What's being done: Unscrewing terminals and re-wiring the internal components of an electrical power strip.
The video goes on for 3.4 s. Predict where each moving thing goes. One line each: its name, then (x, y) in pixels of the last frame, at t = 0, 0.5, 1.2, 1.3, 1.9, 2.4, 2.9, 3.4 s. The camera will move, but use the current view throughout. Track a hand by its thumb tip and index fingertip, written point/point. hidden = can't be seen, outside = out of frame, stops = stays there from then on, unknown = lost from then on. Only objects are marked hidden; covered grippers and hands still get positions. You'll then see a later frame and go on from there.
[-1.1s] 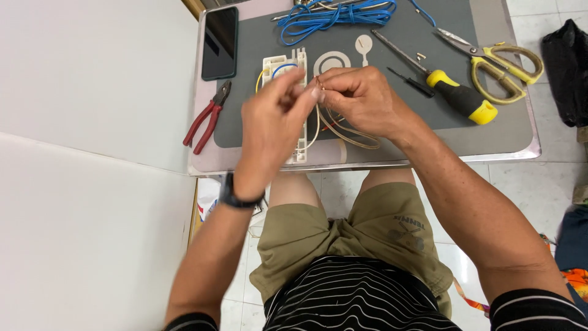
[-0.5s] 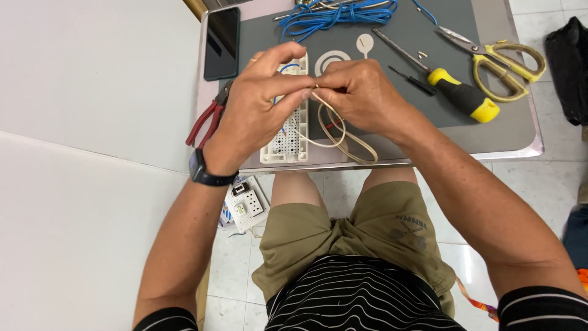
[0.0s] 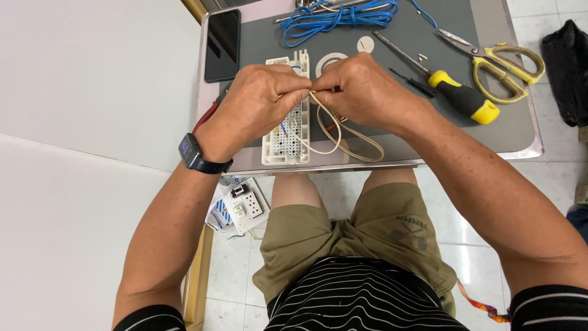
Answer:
beige looped wire: (342, 129) (343, 127) (340, 129) (339, 126) (336, 127) (336, 125) (344, 113) (344, 113)
short blue wire: (296, 67) (295, 68) (295, 82) (305, 86) stops
left hand: (302, 92)/(311, 87) (301, 94)/(305, 91) (294, 87)/(299, 105) (296, 88)/(296, 77) (299, 102)/(305, 86) (303, 94)/(299, 93) (226, 110)/(242, 134) (229, 148)/(239, 168)
right hand: (320, 96)/(313, 95) (325, 93)/(320, 95) (310, 94)/(304, 98) (314, 94)/(308, 96) (317, 96)/(310, 97) (315, 94)/(308, 94) (374, 123)/(377, 95) (423, 125)/(417, 117)

